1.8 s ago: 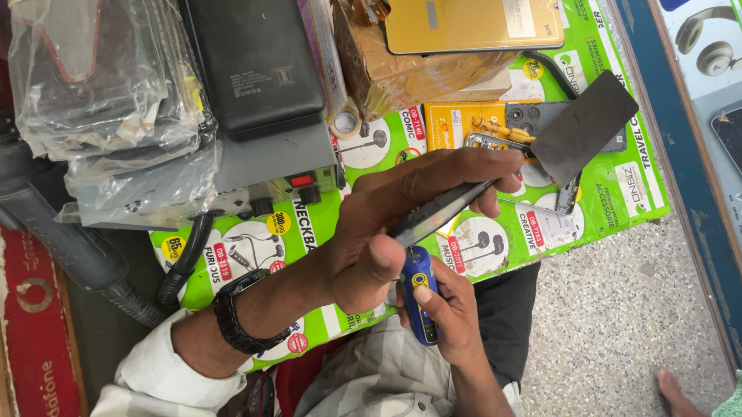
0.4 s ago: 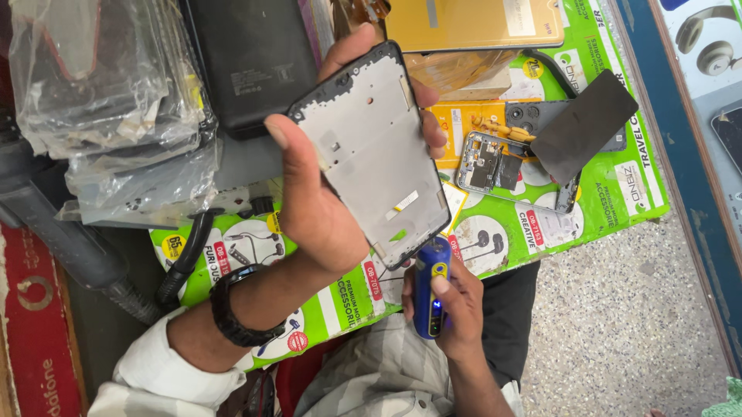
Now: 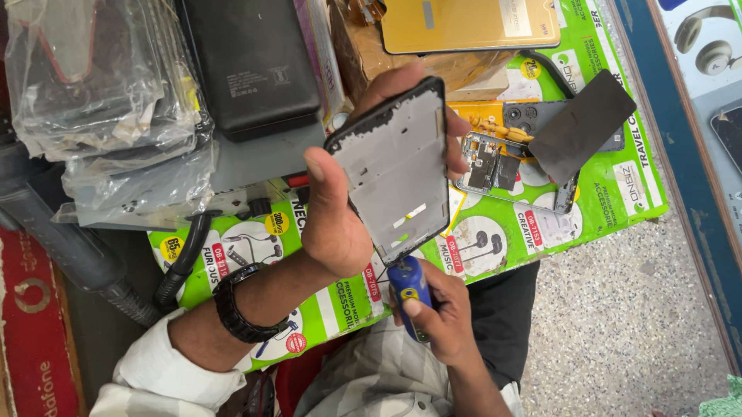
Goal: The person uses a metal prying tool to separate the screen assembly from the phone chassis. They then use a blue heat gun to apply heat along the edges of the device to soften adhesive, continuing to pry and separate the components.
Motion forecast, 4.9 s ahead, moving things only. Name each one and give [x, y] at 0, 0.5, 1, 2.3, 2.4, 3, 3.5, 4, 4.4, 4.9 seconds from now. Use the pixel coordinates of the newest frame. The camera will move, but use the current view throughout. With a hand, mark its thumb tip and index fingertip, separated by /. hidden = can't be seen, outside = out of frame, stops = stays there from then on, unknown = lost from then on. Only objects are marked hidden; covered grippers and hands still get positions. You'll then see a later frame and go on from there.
grey phone chassis with black rim: [394, 171] [396, 171] [399, 172] [429, 192] [446, 194] [504, 182] [519, 187] [494, 195] [563, 192] [585, 194]
blue handheld electric tool: [412, 298] [418, 294] [429, 289] [474, 273] [490, 272] [539, 268] [553, 266] [554, 270] [592, 278] [610, 282]
small circuit board with copper shield: hidden hidden hidden hidden hidden [442, 179] [446, 183] [401, 193] [402, 191] [423, 157]
left hand: [303, 161]/[411, 78] [310, 166]/[419, 81] [314, 155]/[418, 80] [410, 185]/[460, 147] [424, 189]/[468, 154] [375, 133]/[449, 126] [437, 186]/[454, 140] [398, 129]/[443, 159] [382, 117]/[446, 145] [437, 175]/[434, 137]
right hand: [412, 306]/[396, 281] [416, 298]/[401, 273] [432, 288]/[408, 265] [453, 265]/[455, 243] [466, 260]/[471, 239] [523, 257]/[542, 233] [539, 257]/[560, 233] [532, 261]/[560, 237] [577, 264]/[605, 246] [598, 266]/[628, 254]

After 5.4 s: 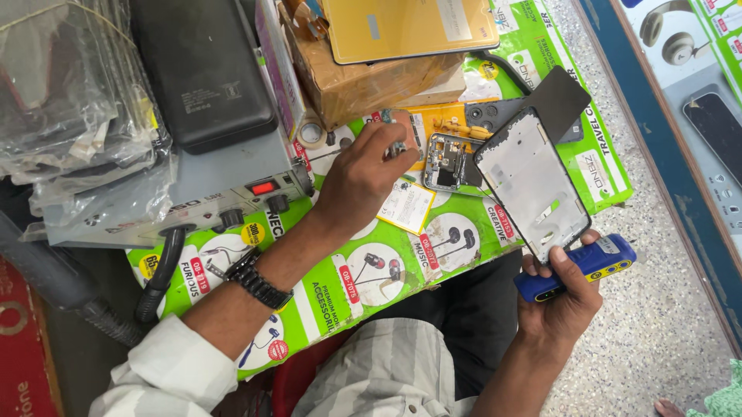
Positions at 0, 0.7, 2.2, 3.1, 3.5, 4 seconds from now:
grey phone chassis with black rim: [532, 184] [462, 195] [463, 140] [475, 159] [476, 160] [447, 159]
blue handheld electric tool: [575, 269] [557, 243] [407, 258] [412, 260] [412, 260] [418, 254]
left hand: [398, 167]/[411, 155] [405, 158]/[438, 184] [420, 181]/[430, 198] [426, 187]/[422, 209] [429, 188]/[424, 213] [418, 177]/[417, 190]
right hand: [557, 256]/[586, 239] [519, 240]/[553, 210] [414, 257]/[389, 237] [421, 250]/[390, 236] [422, 249]/[391, 237] [432, 244]/[400, 232]

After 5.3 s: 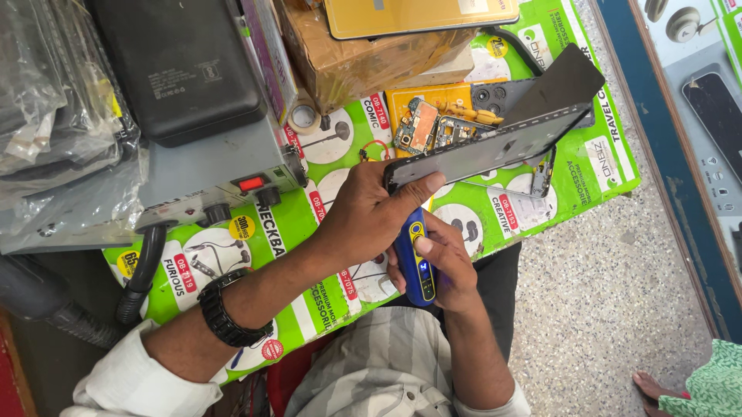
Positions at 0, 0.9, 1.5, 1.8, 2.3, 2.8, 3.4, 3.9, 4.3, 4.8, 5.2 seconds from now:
grey phone chassis with black rim: [487, 151] [481, 151] [488, 158] [488, 157] [493, 166] [491, 177] [485, 176] [497, 202] [488, 178] [485, 193] [473, 178]
blue handheld electric tool: [416, 256] [424, 250] [427, 251] [427, 250] [435, 247] [434, 247] [440, 245] [427, 254] [428, 250] [424, 254] [428, 247]
left hand: [436, 181]/[429, 200] [431, 179]/[430, 193] [434, 185]/[436, 202] [435, 184]/[436, 203] [435, 189]/[447, 184] [433, 191]/[445, 173] [426, 189]/[438, 174] [427, 211]/[456, 190] [431, 197]/[444, 192] [444, 209]/[445, 190] [437, 194]/[438, 193]
right hand: [425, 244]/[392, 232] [444, 240]/[405, 220] [446, 239]/[406, 224] [449, 239]/[408, 225] [458, 235]/[419, 222] [456, 237]/[418, 220] [465, 237]/[426, 214] [446, 251]/[411, 225] [444, 252]/[414, 221] [436, 255]/[411, 227] [442, 248]/[416, 218]

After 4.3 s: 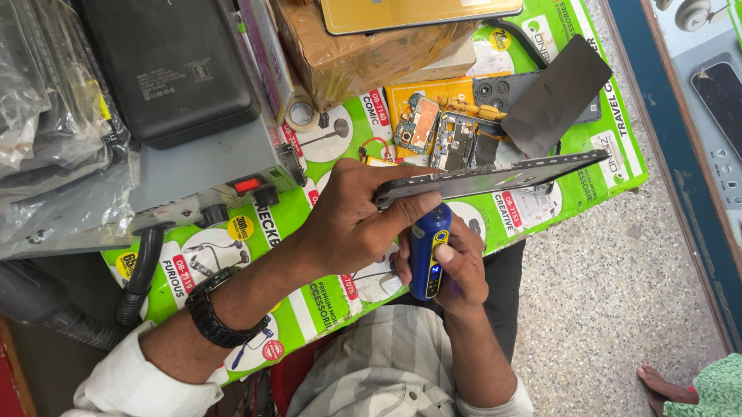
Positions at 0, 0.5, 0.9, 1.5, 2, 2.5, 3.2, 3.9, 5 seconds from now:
grey phone chassis with black rim: [492, 178] [488, 194] [476, 179] [469, 178] [467, 172] [465, 164] [465, 163] [461, 167] [465, 174]
blue handheld electric tool: [429, 250] [424, 254] [429, 248] [417, 252] [408, 256] [411, 254] [418, 251] [423, 248] [416, 252]
left hand: [433, 198]/[445, 192] [445, 211]/[447, 191] [438, 195]/[440, 194] [436, 193]/[429, 185] [432, 188]/[423, 195] [431, 182]/[411, 209] [433, 178]/[413, 207] [427, 177]/[410, 215] [435, 185]/[424, 198]
right hand: [446, 253]/[415, 221] [437, 256]/[412, 226] [443, 248]/[417, 218] [427, 255]/[403, 221] [412, 264]/[390, 229] [414, 261]/[393, 220] [427, 252]/[402, 220] [436, 249]/[411, 220] [427, 255]/[400, 228]

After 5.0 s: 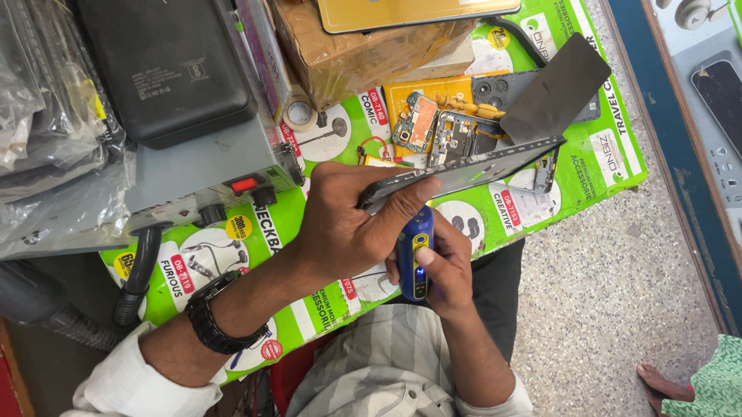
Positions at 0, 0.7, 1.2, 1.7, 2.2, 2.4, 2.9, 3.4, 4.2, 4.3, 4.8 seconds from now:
grey phone chassis with black rim: [461, 173] [457, 170] [455, 168] [459, 173] [461, 178] [461, 177] [464, 177] [460, 162] [411, 204] [417, 203] [417, 203]
blue handheld electric tool: [415, 251] [425, 248] [460, 243] [450, 244] [440, 248] [439, 248] [428, 250] [453, 243] [458, 241] [454, 242] [438, 255]
left hand: [432, 184]/[422, 197] [426, 181]/[413, 205] [421, 173]/[403, 202] [421, 178]/[408, 208] [429, 183]/[420, 210] [429, 184]/[419, 210] [431, 193]/[425, 215] [414, 167]/[427, 179] [389, 173]/[370, 156] [402, 176]/[396, 156] [424, 257]/[437, 239]
right hand: [426, 254]/[399, 228] [441, 247]/[412, 218] [487, 239]/[454, 197] [476, 244]/[444, 213] [459, 252]/[431, 217] [456, 253]/[431, 215] [437, 259]/[415, 225] [477, 240]/[445, 206] [467, 247]/[457, 201] [460, 250]/[453, 204] [431, 268]/[430, 217]

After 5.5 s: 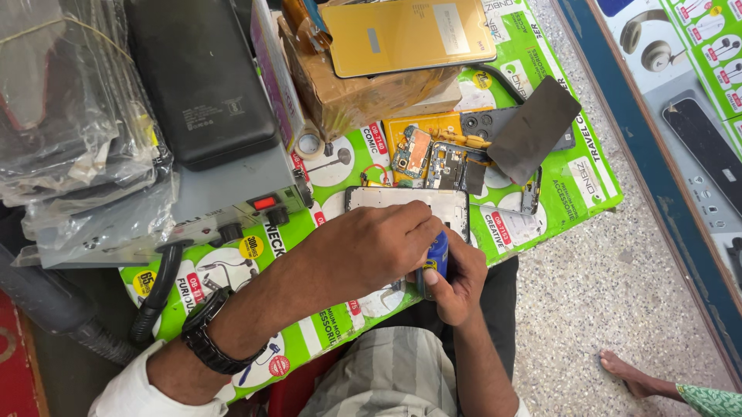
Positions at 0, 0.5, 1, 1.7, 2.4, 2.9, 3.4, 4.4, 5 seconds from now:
blue handheld electric tool: [434, 262] [434, 261] [428, 262] [431, 260] [427, 264] [426, 259] [422, 232] [447, 238] [444, 239]
left hand: [415, 247]/[417, 237] [423, 253]/[430, 227] [416, 247]/[425, 234] [419, 248]/[423, 225] [412, 241]/[419, 235] [411, 240]/[416, 233] [399, 216]/[401, 202] [416, 210]/[427, 210] [413, 206]/[422, 206]
right hand: [429, 274]/[427, 228] [428, 272]/[427, 226] [424, 276]/[421, 227] [428, 270]/[426, 223] [425, 279]/[416, 231] [423, 273]/[412, 226] [424, 249]/[410, 198] [467, 239]/[429, 202] [467, 233]/[426, 199]

